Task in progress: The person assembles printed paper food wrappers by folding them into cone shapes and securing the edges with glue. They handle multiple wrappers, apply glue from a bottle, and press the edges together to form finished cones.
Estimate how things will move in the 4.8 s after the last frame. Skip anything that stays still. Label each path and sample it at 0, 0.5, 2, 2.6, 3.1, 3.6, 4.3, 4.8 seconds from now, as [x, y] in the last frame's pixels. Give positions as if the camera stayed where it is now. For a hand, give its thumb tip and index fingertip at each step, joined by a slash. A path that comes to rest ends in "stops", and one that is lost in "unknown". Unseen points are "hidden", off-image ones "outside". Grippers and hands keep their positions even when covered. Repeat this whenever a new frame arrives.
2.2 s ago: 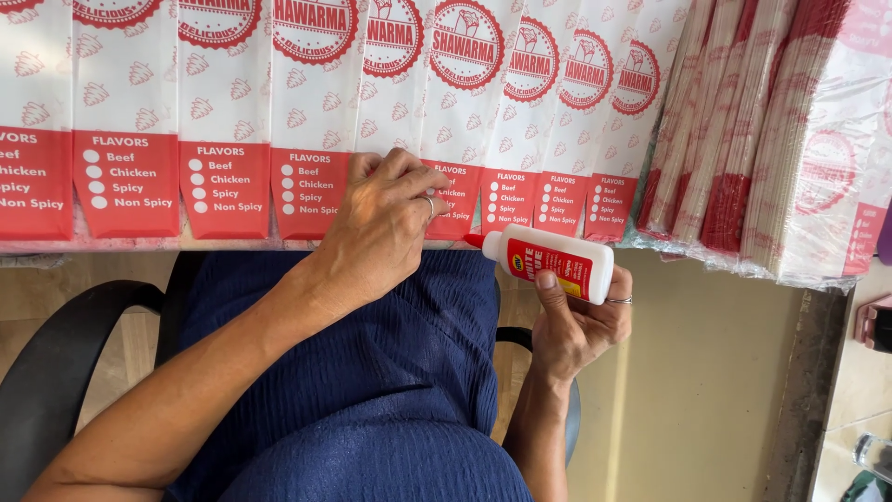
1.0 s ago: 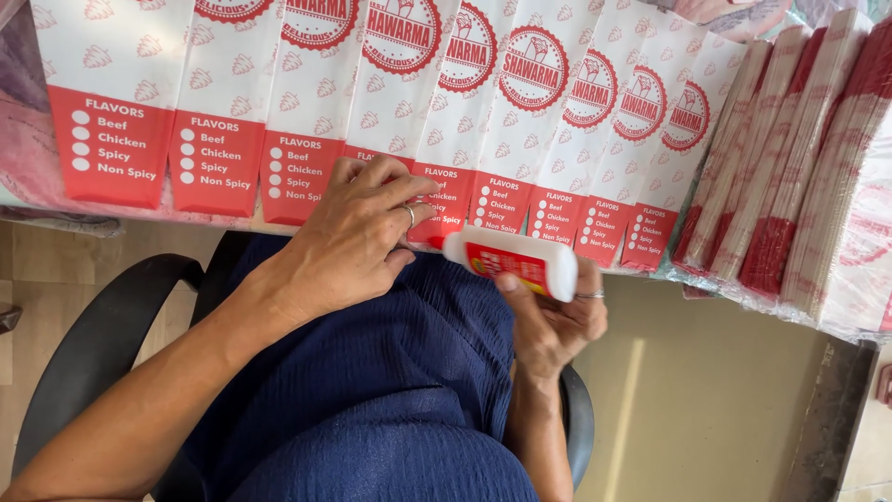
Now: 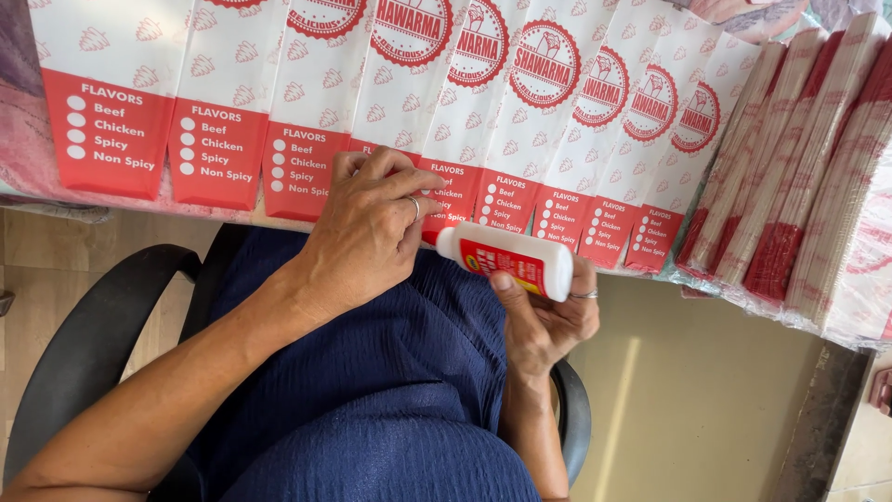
white glue bottle with red nozzle: [505, 259] [565, 270] [488, 255] [486, 251] [488, 252] [424, 232] [406, 226] [421, 226]
left hand: [421, 216]/[436, 213] [407, 206]/[438, 210] [357, 218]/[360, 200] [347, 199]/[361, 204] [346, 209]/[363, 201] [280, 206]/[279, 194] [260, 218]/[275, 188] [273, 201]/[270, 193]
right hand: [498, 274]/[537, 261] [567, 276]/[607, 265] [481, 269]/[528, 273] [480, 264]/[523, 271] [482, 264]/[538, 247] [419, 247]/[467, 230] [401, 240]/[447, 222] [415, 241]/[464, 228]

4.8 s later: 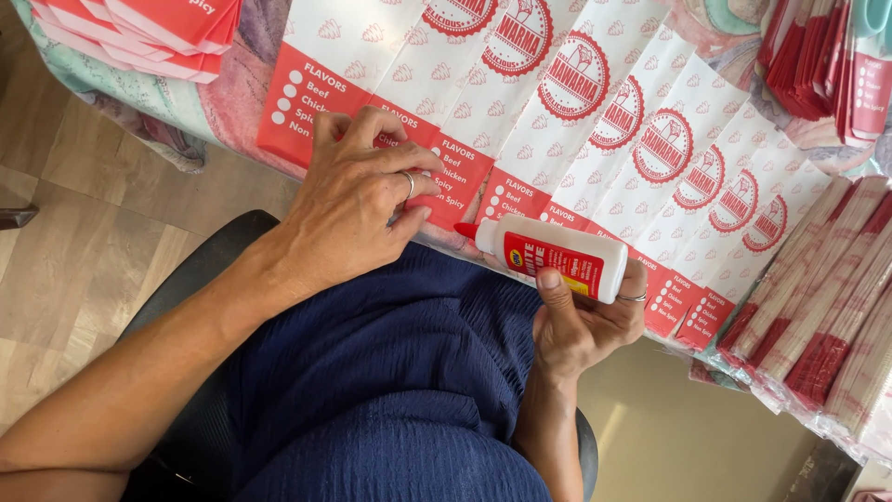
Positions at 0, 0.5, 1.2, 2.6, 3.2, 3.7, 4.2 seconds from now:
white glue bottle with red nozzle: [553, 258] [522, 249] [556, 266] [483, 213] [494, 223] [503, 223] [466, 244]
left hand: [426, 201]/[426, 194] [411, 192]/[433, 189] [392, 178]/[426, 177] [356, 187]/[368, 162] [366, 183]/[351, 178] [380, 186]/[367, 161] [381, 189]/[368, 167]
right hand: [548, 270]/[591, 269] [515, 260]/[559, 255] [552, 277]/[596, 274] [480, 227]/[524, 223] [487, 241]/[540, 236] [499, 238]/[544, 230] [458, 247]/[480, 175]

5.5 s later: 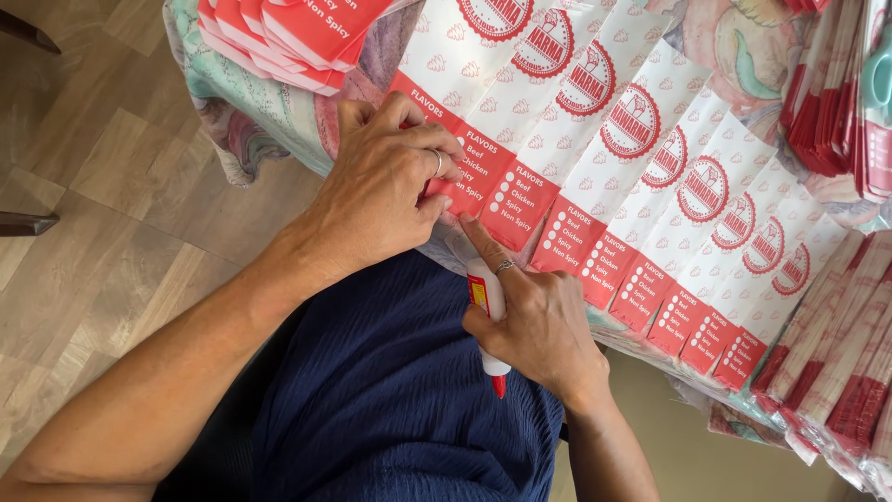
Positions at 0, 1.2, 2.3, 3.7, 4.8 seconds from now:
white glue bottle with red nozzle: [486, 310] [535, 224] [463, 164] [473, 171] [797, 127]
left hand: [447, 192]/[450, 181] [422, 178]/[450, 183] [354, 163]/[390, 138] [370, 147]/[386, 143] [379, 100]/[404, 96]
right hand: [485, 304]/[468, 220] [530, 236]/[585, 226] [455, 178]/[510, 158] [466, 184]/[521, 166] [815, 132]/[822, 143]

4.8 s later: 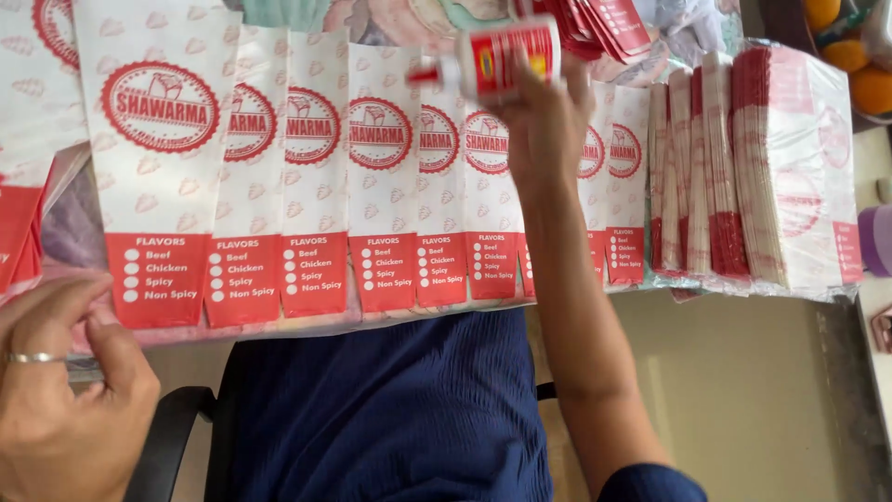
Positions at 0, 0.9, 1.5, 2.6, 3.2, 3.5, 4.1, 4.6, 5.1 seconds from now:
left hand: [69, 300]/[94, 280] [649, 276]/[651, 269] [628, 289]/[633, 285] [612, 281]/[621, 279] [626, 282]/[629, 269] [611, 282]/[622, 267] stops
right hand: [513, 59]/[533, 59] [698, 287]/[695, 285] [683, 290]/[664, 280] [639, 274]/[669, 274] [660, 268]/[674, 273] [639, 270]/[668, 274] [668, 269]/[677, 275] [647, 270]/[672, 275] [663, 276]/[656, 273]

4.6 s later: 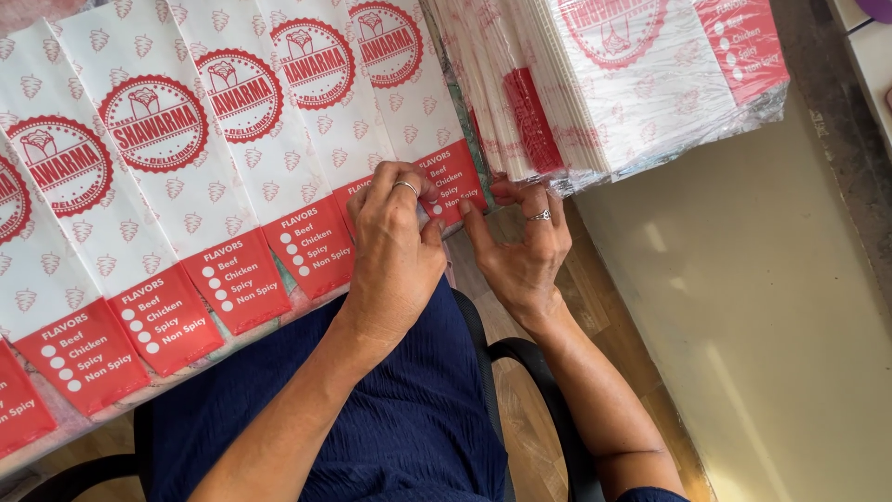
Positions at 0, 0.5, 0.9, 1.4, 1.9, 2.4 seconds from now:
left hand: [439, 222]/[435, 203] [438, 223]/[439, 204] [370, 262]/[372, 245] [372, 261]/[369, 261] [373, 252]/[363, 261] [373, 252]/[362, 245]
right hand: [465, 198]/[494, 194] [471, 205]/[452, 209] [403, 249]/[396, 239] [404, 245]/[401, 250] [384, 237]/[402, 234] [386, 227]/[397, 228]

